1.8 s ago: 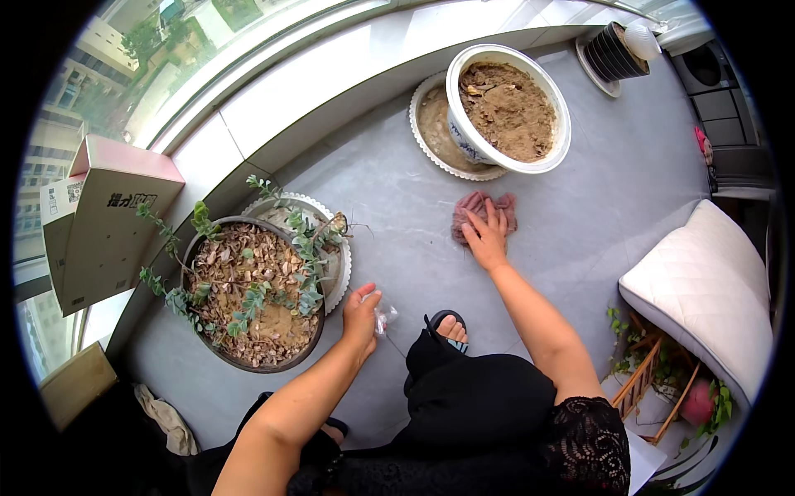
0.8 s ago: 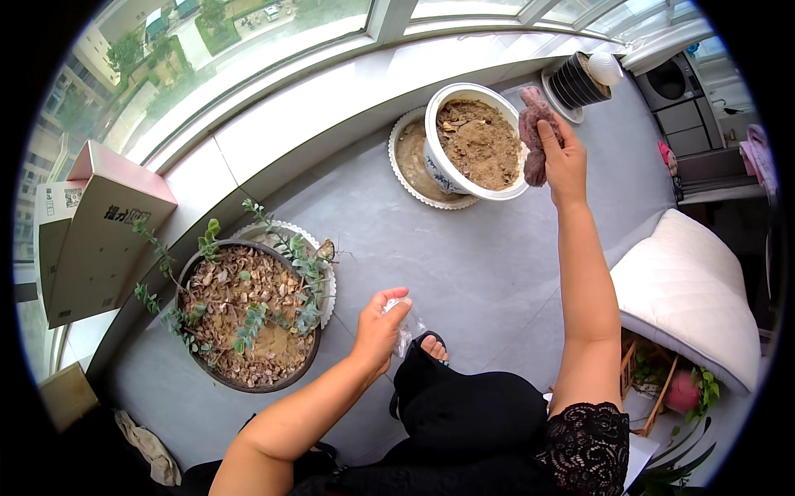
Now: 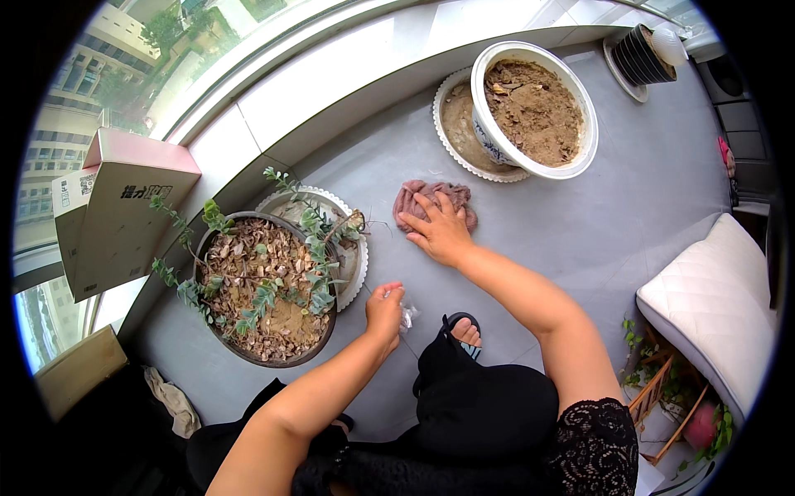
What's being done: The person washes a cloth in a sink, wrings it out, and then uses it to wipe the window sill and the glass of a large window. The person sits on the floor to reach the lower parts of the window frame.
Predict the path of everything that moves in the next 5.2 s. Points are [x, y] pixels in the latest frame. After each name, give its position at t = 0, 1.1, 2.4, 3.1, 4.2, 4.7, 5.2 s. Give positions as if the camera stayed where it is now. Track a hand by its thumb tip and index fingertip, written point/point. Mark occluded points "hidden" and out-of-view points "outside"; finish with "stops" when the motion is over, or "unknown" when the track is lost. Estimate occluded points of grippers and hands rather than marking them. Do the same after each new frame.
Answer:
dusty pink cleaning cloth: [432, 203] [514, 165] [459, 65] hidden hidden hidden hidden
crumpled clear plastic scrap: [406, 317] [324, 402] [203, 242] hidden hidden hidden hidden
left hand: [401, 288]/[401, 284] [349, 413]/[344, 412] outside/[339, 15] unknown
right hand: [411, 237]/[404, 218] [514, 177]/[514, 139] outside unknown

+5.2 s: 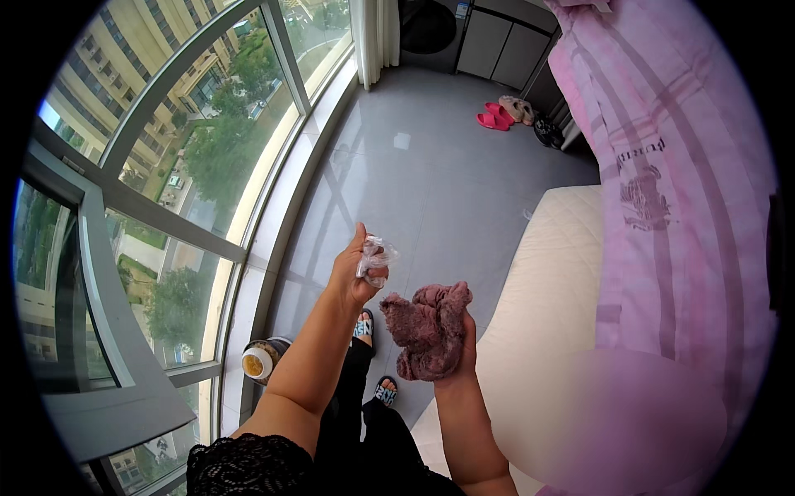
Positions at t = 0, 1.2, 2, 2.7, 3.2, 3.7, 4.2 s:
dusty pink cleaning cloth: [426, 329] [499, 10] [633, 60] [704, 171] [734, 222] [743, 273] [750, 297]
crumpled clear plastic scrap: [374, 259] [490, 6] [617, 66] [700, 155] [720, 196] [740, 254] [746, 270]
left hand: [353, 223]/[367, 240] [488, 6]/[497, 10] [615, 65]/[619, 68] [699, 153]/[701, 155] [719, 196]/[720, 194] [740, 250]/[740, 251] [746, 269]/[745, 270]
right hand: [465, 299]/[435, 292] [512, 8]/[503, 5] [640, 65]/[637, 64] [713, 182]/[710, 176] [739, 230]/[736, 227] [746, 281]/[745, 279] [751, 302]/[750, 299]

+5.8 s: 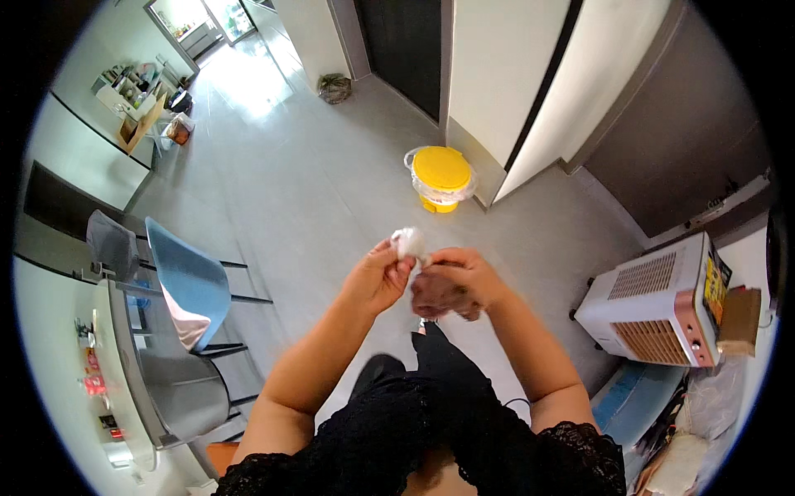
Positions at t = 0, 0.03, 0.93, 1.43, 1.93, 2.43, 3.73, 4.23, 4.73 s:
dusty pink cleaning cloth: [442, 294] [431, 285] [401, 91] [418, 130] [447, 150] [435, 170] outside hidden hidden
crumpled clear plastic scrap: [409, 243] [401, 229] [406, 77] [417, 120] [429, 160] hidden hidden hidden hidden
left hand: [398, 253]/[406, 243] [391, 234]/[398, 226] [403, 81]/[405, 79] [412, 125]/[412, 126] [431, 161]/[428, 161] [454, 140]/[455, 171] outside unknown
right hand: [431, 271]/[423, 272] [417, 258]/[410, 259] [405, 78]/[404, 82] [431, 118]/[426, 120] [470, 155]/[464, 146] [464, 192]/[462, 172] outside unknown

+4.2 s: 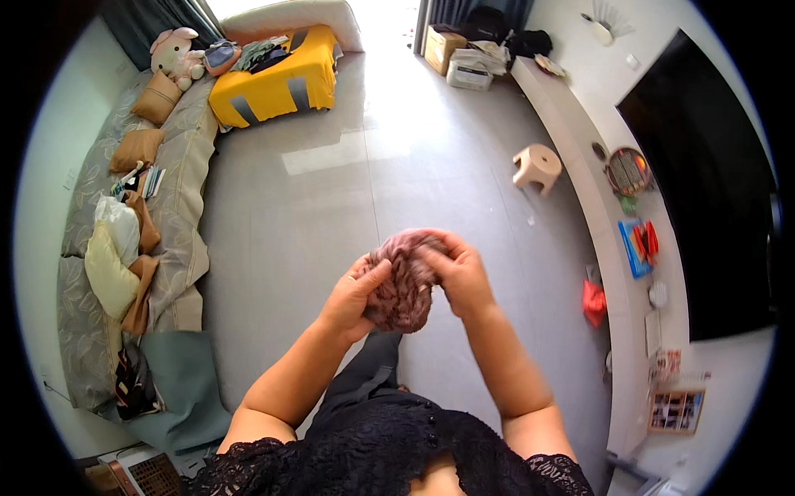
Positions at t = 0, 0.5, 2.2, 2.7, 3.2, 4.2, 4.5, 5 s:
dusty pink cleaning cloth: [402, 280] [457, 56] outside outside outside outside stops
left hand: [387, 261]/[400, 251] [442, 43]/[452, 50] outside outside outside outside outside outside
right hand: [424, 246]/[416, 235] [483, 55]/[482, 52] outside outside outside outside outside outside

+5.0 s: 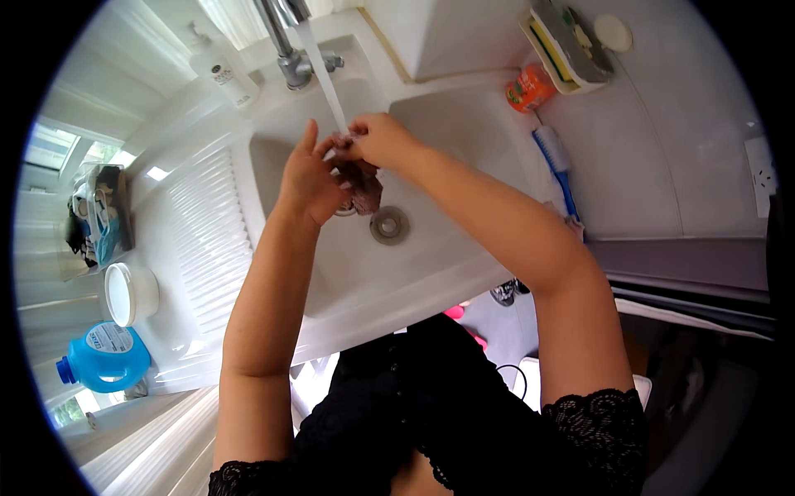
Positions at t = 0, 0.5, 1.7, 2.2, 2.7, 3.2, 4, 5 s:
dusty pink cleaning cloth: [358, 180] [343, 164] [352, 170] [351, 171] [327, 178] [329, 172] [334, 182] [315, 183]
left hand: [312, 124]/[349, 143] [332, 143]/[352, 137] [340, 153]/[355, 146] [330, 152]/[339, 145] [299, 162]/[326, 171] [323, 147]/[343, 151] [313, 159]/[328, 167] [296, 163]/[314, 162]
right hand: [340, 155]/[342, 140] [342, 170]/[328, 157] [342, 168]/[338, 154] [358, 125]/[350, 144] [331, 174]/[338, 167] [347, 162]/[359, 164] [332, 165]/[346, 171] [275, 182]/[291, 175]

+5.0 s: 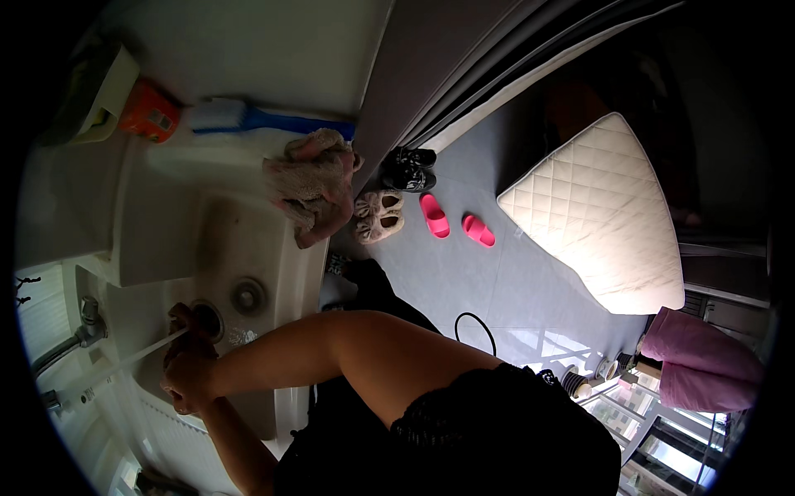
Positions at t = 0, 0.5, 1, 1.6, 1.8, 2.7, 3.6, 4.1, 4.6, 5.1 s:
dusty pink cleaning cloth: [190, 343] [175, 345] [181, 335] [200, 323] [206, 321] [177, 372] [146, 353] [140, 354] [162, 337] [190, 333]
left hand: [168, 354]/[175, 333] [145, 361]/[149, 330] [155, 345]/[170, 319] [176, 328]/[184, 315] [185, 324]/[195, 314] [157, 345]/[146, 332] [148, 348]/[137, 353] [167, 357]/[149, 362] [161, 360]/[173, 327] [175, 339]/[173, 315]
right hand: [177, 380]/[176, 362] [157, 314]/[172, 325] [168, 326]/[159, 314] [171, 315]/[188, 312] [181, 313]/[196, 312] [164, 349]/[151, 337] [108, 349]/[101, 352] [117, 330]/[120, 328] [139, 326]/[131, 329] [174, 339]/[183, 325]

